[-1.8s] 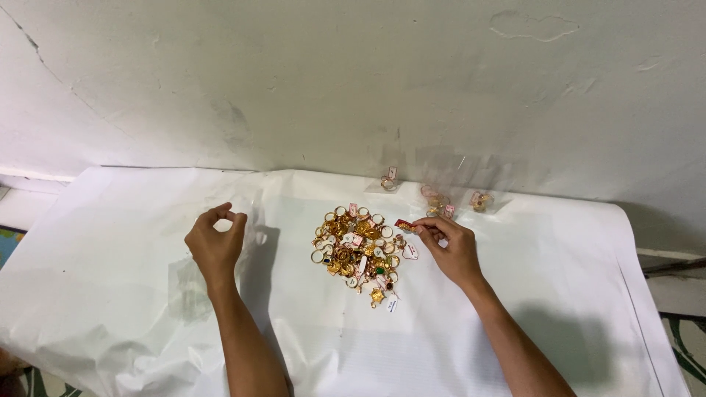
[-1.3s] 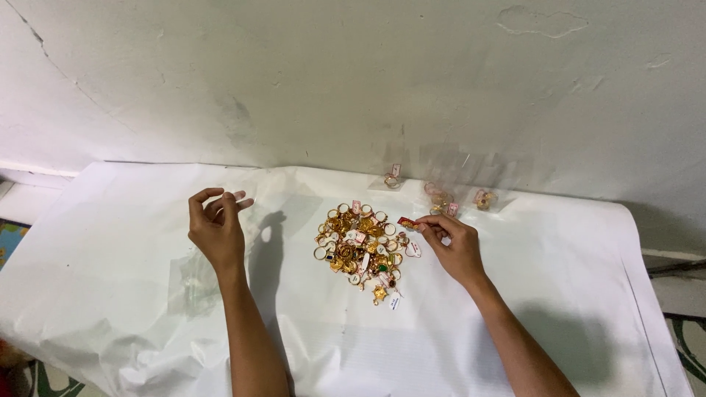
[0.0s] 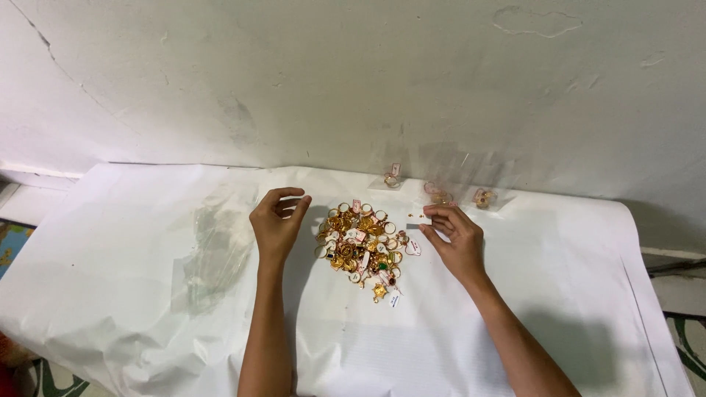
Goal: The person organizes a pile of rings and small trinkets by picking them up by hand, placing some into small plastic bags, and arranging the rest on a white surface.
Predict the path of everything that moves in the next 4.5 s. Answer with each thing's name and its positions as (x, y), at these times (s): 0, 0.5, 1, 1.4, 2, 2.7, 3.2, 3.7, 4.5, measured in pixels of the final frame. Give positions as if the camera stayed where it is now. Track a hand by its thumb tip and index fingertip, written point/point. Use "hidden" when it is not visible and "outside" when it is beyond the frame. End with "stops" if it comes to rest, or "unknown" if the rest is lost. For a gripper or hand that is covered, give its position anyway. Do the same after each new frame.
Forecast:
red card with gold earrings: (416, 226) (414, 217) (415, 218) (413, 226) (417, 227) (406, 215) (394, 228) (399, 226) hidden
small clear plastic bag: (311, 203) (323, 203) (324, 201) (316, 197) (312, 203) (339, 204) (357, 212) (361, 214) (359, 203)
left hand: (306, 200)/(300, 194) (319, 204)/(308, 193) (319, 202)/(309, 192) (313, 199)/(306, 191) (307, 200)/(300, 190) (332, 200)/(331, 188) (351, 214)/(355, 201) (354, 211)/(361, 201) (354, 206)/(354, 190)
right hand: (422, 227)/(427, 213) (427, 220)/(427, 213) (429, 221)/(429, 215) (426, 224)/(425, 218) (428, 224)/(424, 221) (418, 226)/(412, 214) (402, 232)/(393, 224) (412, 227)/(403, 223) (379, 248)/(374, 222)

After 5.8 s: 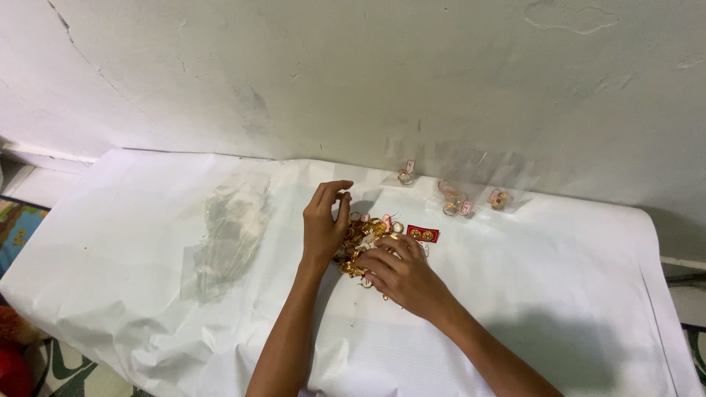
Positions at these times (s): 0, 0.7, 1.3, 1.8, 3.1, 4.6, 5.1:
small clear plastic bag: (354, 206) (360, 207) (406, 230) (392, 229) (218, 265) (203, 283) (203, 283)
small clear plastic bag: hidden hidden hidden hidden hidden (266, 195) (385, 207)
gold ring with pink tag: hidden (391, 230) (414, 240) (410, 231) (414, 225) (414, 221) (421, 226)
left hand: (345, 196)/(352, 184) (351, 200)/(359, 189) (416, 253)/(414, 229) (404, 235)/(397, 212) (224, 266)/(213, 259) (267, 210)/(264, 206) (380, 204)/(385, 192)
right hand: (366, 276)/(360, 264) (395, 251)/(391, 228) (417, 237)/(416, 221) (409, 238)/(412, 223) (416, 230)/(419, 218) (418, 229)/(421, 217) (424, 227)/(421, 219)

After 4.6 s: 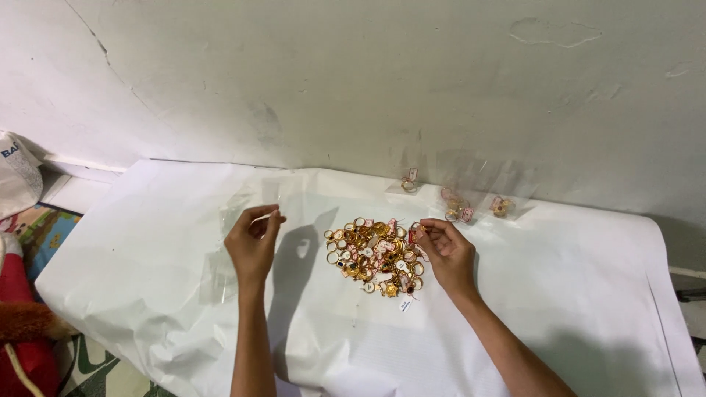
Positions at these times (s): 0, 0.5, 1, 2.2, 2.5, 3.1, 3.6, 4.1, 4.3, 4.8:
small clear plastic bag: (276, 201) (387, 213) (400, 236) (406, 235) (406, 237) (391, 228) (385, 227) (406, 242) (404, 240) (387, 232)
gold ring with pink tag: (416, 227) (423, 232) (415, 236) (427, 235) (425, 237) (431, 229) (429, 228) (416, 232) (413, 230) (423, 226)
left hand: (277, 214)/(273, 211) (383, 210)/(387, 199) (407, 239)/(408, 227) (407, 240)/(409, 224) (403, 237)/(404, 232) (394, 224)/(394, 208) (389, 219)/(389, 206) (411, 244)/(410, 237) (409, 241)/(404, 236) (392, 224)/(388, 215)
right hand: (419, 235)/(422, 223) (426, 233)/(423, 225) (417, 240)/(415, 220) (428, 233)/(422, 225) (425, 236)/(421, 229) (433, 230)/(430, 219) (434, 230)/(431, 214) (416, 238)/(419, 224) (418, 238)/(419, 222) (427, 232)/(431, 217)

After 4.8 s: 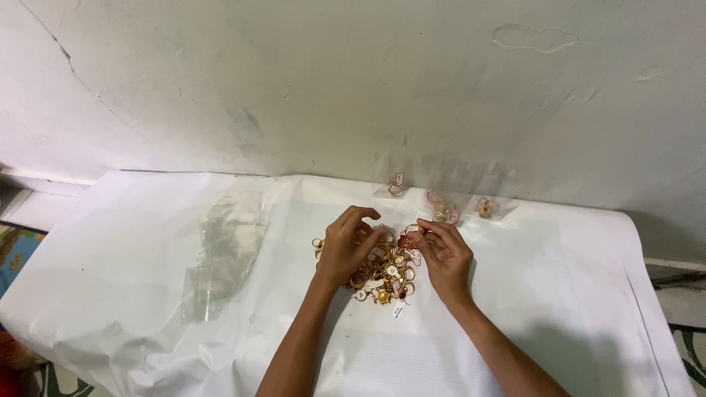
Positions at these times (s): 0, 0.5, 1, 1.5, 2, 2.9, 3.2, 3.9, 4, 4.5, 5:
small clear plastic bag: (378, 238) (375, 235) (368, 226) (366, 223) (369, 226) (379, 250) (376, 255) (381, 252) (381, 252) (386, 255) (387, 264)
left hand: (383, 229)/(378, 221) (380, 225)/(369, 205) (376, 216)/(355, 187) (368, 210)/(367, 210) (363, 215)/(354, 191) (384, 242)/(383, 234) (381, 242)/(376, 216) (385, 244)/(383, 221) (385, 243)/(383, 222) (390, 247)/(387, 239) (395, 252)/(393, 242)
right hand: (418, 236)/(421, 221) (418, 236)/(423, 222) (419, 236)/(422, 222) (419, 235)/(422, 222) (418, 235)/(422, 218) (424, 233)/(424, 216) (427, 231)/(429, 212) (418, 237)/(419, 227) (416, 238)/(417, 228) (415, 239)/(416, 229) (408, 243)/(410, 234)

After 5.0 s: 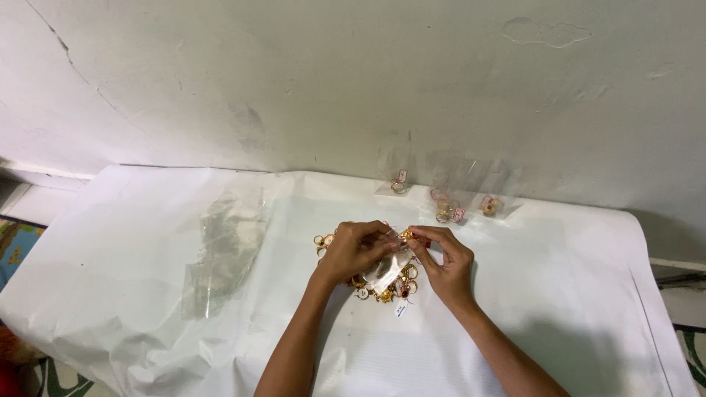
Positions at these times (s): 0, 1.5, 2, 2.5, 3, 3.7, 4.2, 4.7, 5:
small clear plastic bag: (388, 261) (390, 258) (388, 258) (387, 259) (394, 251) stops
gold ring with pink tag: (407, 235) (403, 234) (403, 233) (402, 238) (403, 237) (396, 249) (389, 253) (380, 251) (379, 249)
left hand: (397, 249)/(395, 239) (395, 243)/(393, 238) (395, 242)/(392, 238) (397, 247)/(394, 242) (402, 260)/(403, 235) (401, 258)/(406, 242) (399, 260)/(403, 242) (398, 270)/(403, 240) (398, 271)/(403, 238)
right hand: (410, 241)/(412, 231) (419, 237)/(421, 229) (419, 237)/(416, 231) (411, 244)/(409, 234) (414, 241)/(415, 230) (422, 238)/(409, 242) (412, 247)/(407, 253) (401, 262)/(396, 258) (413, 249)/(403, 248)

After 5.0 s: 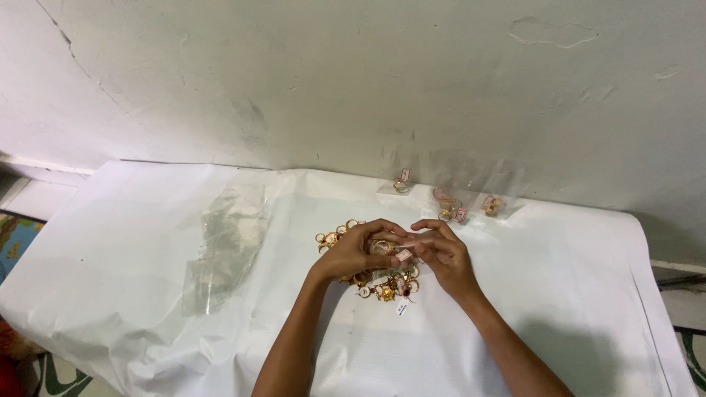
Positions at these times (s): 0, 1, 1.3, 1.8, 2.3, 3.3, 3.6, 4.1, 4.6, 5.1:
small clear plastic bag: (397, 250) (397, 253) (402, 230) (362, 197) (359, 183) (363, 172) stops
gold ring with pink tag: (382, 247) (382, 250) (385, 236) (354, 204) (352, 193) (358, 182) stops
left hand: (401, 269)/(407, 236) (404, 269)/(413, 240) (402, 253)/(404, 209) (356, 204)/(330, 186) (342, 194)/(352, 187) (342, 182)/(347, 176) (342, 182)/(345, 172) (303, 198)/(294, 175) (284, 211)/(283, 193) (312, 186)/(289, 168)
right hand: (416, 247)/(406, 246) (413, 249)/(407, 252) (425, 235)/(425, 226) (437, 229)/(441, 213) (432, 227)/(440, 208) (433, 226)/(439, 215) (432, 226)/(438, 216) (411, 235)/(409, 231) (405, 244)/(396, 241) (419, 233)/(420, 235)

